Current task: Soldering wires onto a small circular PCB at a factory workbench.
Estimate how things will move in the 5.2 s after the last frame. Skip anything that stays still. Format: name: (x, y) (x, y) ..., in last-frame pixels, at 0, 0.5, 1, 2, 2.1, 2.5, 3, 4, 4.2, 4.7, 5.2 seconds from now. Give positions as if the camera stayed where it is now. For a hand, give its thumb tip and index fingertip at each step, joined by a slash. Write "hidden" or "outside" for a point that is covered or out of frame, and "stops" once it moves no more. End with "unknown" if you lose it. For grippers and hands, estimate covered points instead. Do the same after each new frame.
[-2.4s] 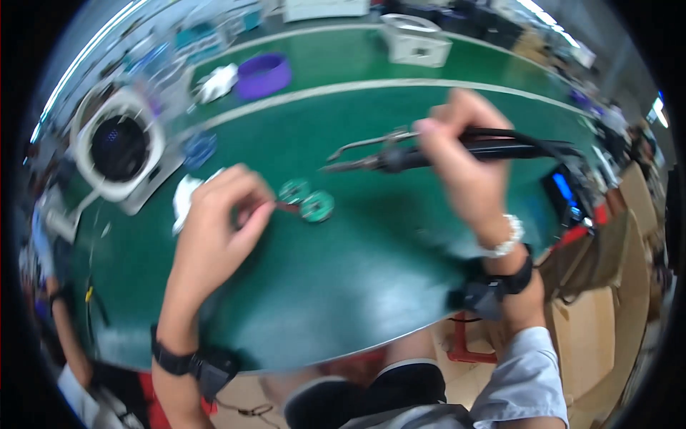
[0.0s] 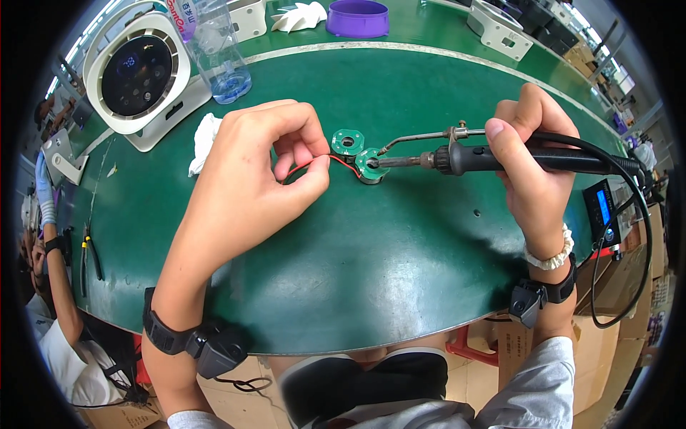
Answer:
black soldering iron: (482, 159) (476, 164) (474, 162) (477, 163) (477, 163) (493, 150) (494, 139) (486, 122) (487, 125) (485, 127) hidden
red and black wire pair: (324, 157) (321, 159) (320, 157) (310, 158) (310, 158) (311, 157) (316, 160) (315, 167) stops
left hand: (316, 160)/(308, 161) (315, 163)/(302, 163) (313, 161)/(302, 163) (301, 162)/(289, 162) (300, 163)/(288, 162) (301, 164)/(288, 161) (304, 167)/(291, 166) stops
right hand: (486, 123)/(523, 148) (481, 128)/(519, 152) (478, 126)/(517, 149) (482, 129)/(521, 151) (483, 127)/(521, 150) (496, 114)/(531, 140) (487, 104)/(511, 132) (482, 95)/(508, 122) stops

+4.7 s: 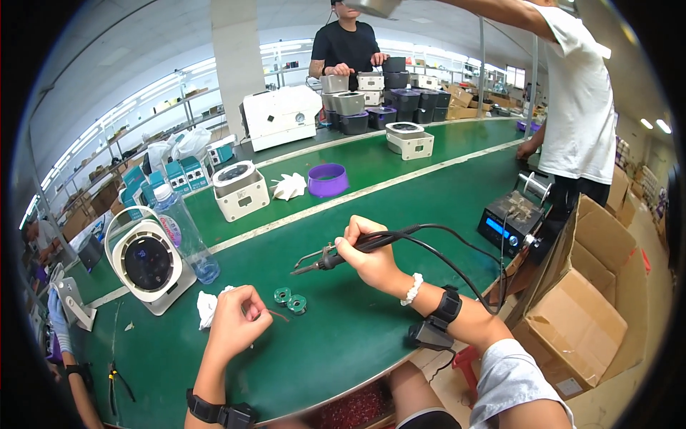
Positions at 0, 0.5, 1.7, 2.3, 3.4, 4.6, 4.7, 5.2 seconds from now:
black soldering iron: (343, 256) hidden (335, 250) (346, 247) (348, 244) (371, 223) (358, 230) (356, 236)
round green PCB motor part: (282, 296) (282, 296) (282, 296) (282, 296) (283, 293) (299, 290) (287, 296) (290, 298)
left hand: (264, 315)/(256, 314) (265, 315)/(256, 314) outside outside/(371, 424) (293, 319)/(270, 299) (288, 301)/(284, 292) (286, 311)/(276, 294) (300, 325)/(282, 300)

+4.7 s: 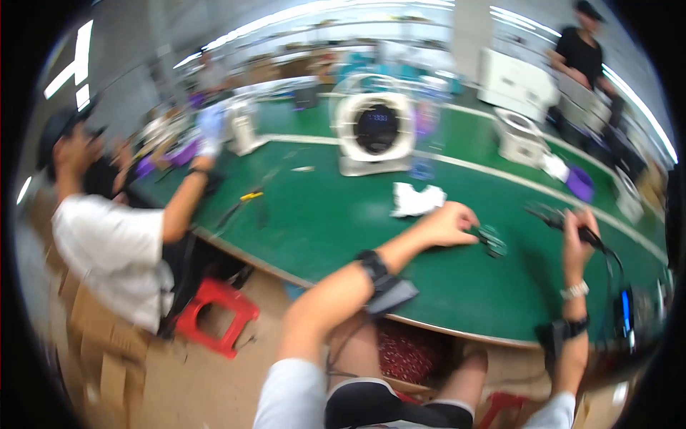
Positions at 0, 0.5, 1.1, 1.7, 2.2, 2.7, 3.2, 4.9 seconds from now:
left hand: (474, 244)/(472, 226) (478, 263)/(477, 234) (476, 254)/(476, 237) (482, 244)/(474, 233) (479, 244)/(475, 231) (473, 242)/(469, 227) (476, 245)/(474, 226) (471, 249)/(473, 231)

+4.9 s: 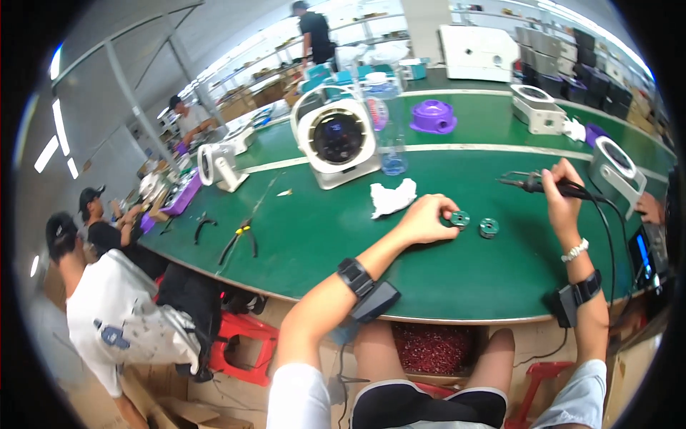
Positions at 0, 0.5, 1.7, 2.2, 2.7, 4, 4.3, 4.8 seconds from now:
black soldering iron: (548, 186) (539, 186) hidden hidden (560, 171) (550, 181) (562, 183) (551, 181)
round green PCB motor part: (459, 220) (454, 220) (480, 201) (482, 202) (471, 211) (465, 218) (472, 218) (458, 222)
left hand: (455, 233)/(453, 214) (449, 234)/(447, 217) (477, 220)/(475, 200) (479, 221)/(477, 203) (471, 231)/(468, 210) (457, 235)/(456, 213) (463, 237)/(465, 210) (447, 233)/(448, 221)

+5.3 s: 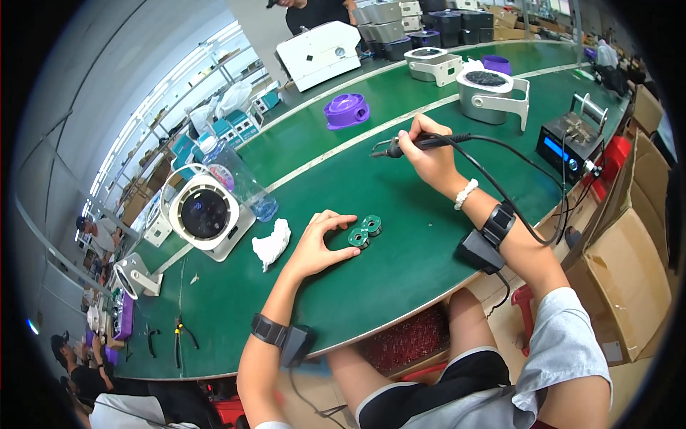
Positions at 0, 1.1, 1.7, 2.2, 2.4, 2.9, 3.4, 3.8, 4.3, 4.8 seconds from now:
black soldering iron: (408, 145) (414, 137) (409, 140) (397, 147) (380, 146) (395, 151) (407, 150) (403, 153) (416, 146) (419, 144)
round green PCB motor part: (372, 225) (371, 218) (366, 226) (651, 262) hidden hidden hidden hidden hidden hidden
round green PCB motor part: (359, 238) (369, 230) (361, 238) (640, 269) hidden hidden hidden hidden hidden hidden
crumpled white tissue: (271, 243) (271, 243) (271, 243) (271, 243) (271, 243) (271, 243) (271, 243) (271, 243) (288, 229) (294, 228)
left hand: (357, 252)/(355, 220) (376, 227)/(359, 222) (368, 233)/(352, 228) (646, 281)/(639, 253) unknown
right hand: (400, 132)/(415, 141) (401, 123)/(415, 132) (397, 126)/(411, 135) (389, 133)/(401, 139) (376, 134)/(388, 139) (384, 138)/(395, 142) (396, 138)/(409, 144) (396, 141)/(411, 151) (408, 131)/(426, 143) (411, 130)/(428, 141)

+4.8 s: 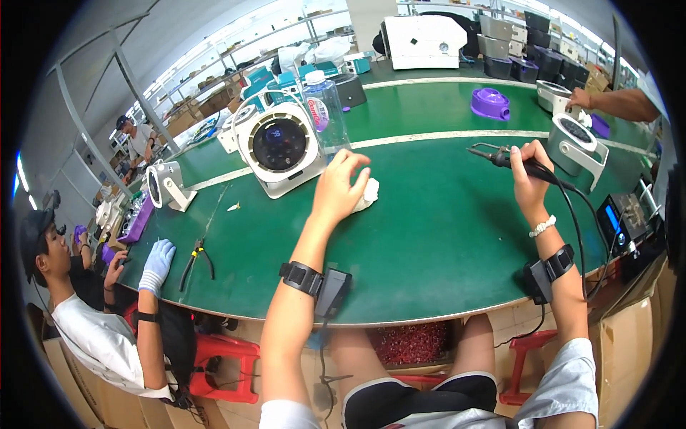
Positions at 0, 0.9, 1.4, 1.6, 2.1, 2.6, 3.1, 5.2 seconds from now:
crumpled white tissue: (367, 193) (372, 194) (348, 184) (354, 188) (356, 190) (363, 188) hidden (379, 181)
left hand: (369, 174)/(367, 167) (376, 199)/(383, 173) (352, 184)/(354, 170) (363, 184)/(358, 186) (371, 184)/(354, 195) (382, 181)/(364, 192) (382, 175)/(369, 161) (381, 182)/(374, 178)

